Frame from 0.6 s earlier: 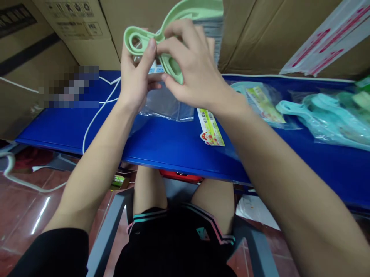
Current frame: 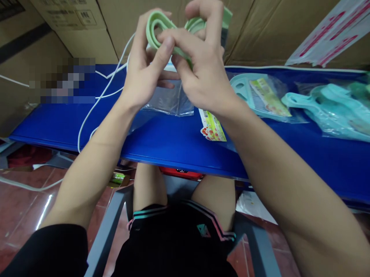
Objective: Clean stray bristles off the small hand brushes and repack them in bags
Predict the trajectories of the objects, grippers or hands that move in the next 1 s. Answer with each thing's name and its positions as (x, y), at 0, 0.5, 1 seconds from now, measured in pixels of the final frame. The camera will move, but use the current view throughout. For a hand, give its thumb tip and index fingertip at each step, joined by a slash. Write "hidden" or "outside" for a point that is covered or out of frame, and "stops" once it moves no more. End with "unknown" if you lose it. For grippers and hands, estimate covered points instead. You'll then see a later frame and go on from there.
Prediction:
light green dustpan: (195, 29) (190, 61) (193, 65)
green hand brush with grey bristles: (202, 32) (184, 50) (189, 52)
left hand: (170, 33)/(169, 21) (176, 42)/(169, 19) (178, 55)/(176, 20)
right hand: (175, 51)/(158, 42) (174, 59)/(162, 49) (179, 57)/(173, 49)

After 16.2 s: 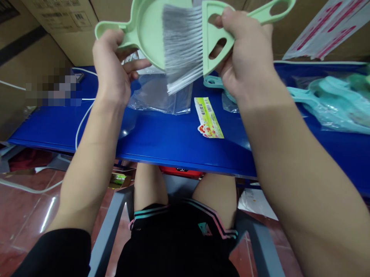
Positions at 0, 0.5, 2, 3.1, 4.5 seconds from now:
light green dustpan: (153, 32) (158, 23) (164, 49) (162, 43) (172, 56)
green hand brush with grey bristles: (206, 38) (226, 18) (200, 43) (207, 43) (193, 53)
left hand: (116, 34)/(127, 35) (106, 30)/(119, 34) (123, 32)/(127, 34) (122, 34)/(131, 30) (132, 43)/(139, 42)
right hand: (225, 21)/(234, 16) outside (209, 12)/(202, 25) (214, 21)/(216, 30) (201, 24)/(201, 37)

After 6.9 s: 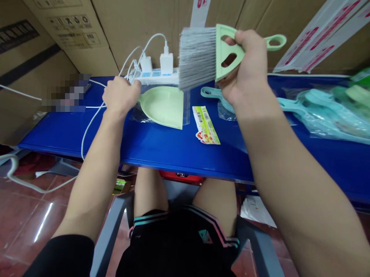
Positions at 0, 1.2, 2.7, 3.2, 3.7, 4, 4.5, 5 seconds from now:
green hand brush with grey bristles: (219, 54) (202, 56) (183, 44) (198, 38) (198, 40) (191, 48) (186, 48) (186, 49)
right hand: (231, 32)/(227, 43) (220, 29)/(212, 46) (198, 38)/(196, 40) (196, 51)/(204, 43) (197, 54)/(205, 47) (189, 60)/(197, 52) (184, 63)/(193, 56) (183, 69)/(192, 65)

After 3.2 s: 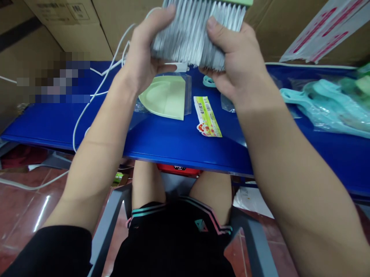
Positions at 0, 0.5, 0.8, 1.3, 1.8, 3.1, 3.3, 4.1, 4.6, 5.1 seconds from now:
green hand brush with grey bristles: (203, 12) (204, 14) (196, 22) (191, 21) (190, 23) (189, 27) (186, 26) (176, 31) stops
right hand: (201, 27)/(211, 19) (202, 31)/(211, 23) (193, 38)/(202, 29) (188, 42)/(197, 33) (185, 50)/(195, 45) (184, 52)/(195, 44) (191, 42)/(195, 39) (203, 33)/(203, 32) (204, 36)/(208, 39) (207, 29)/(214, 38)

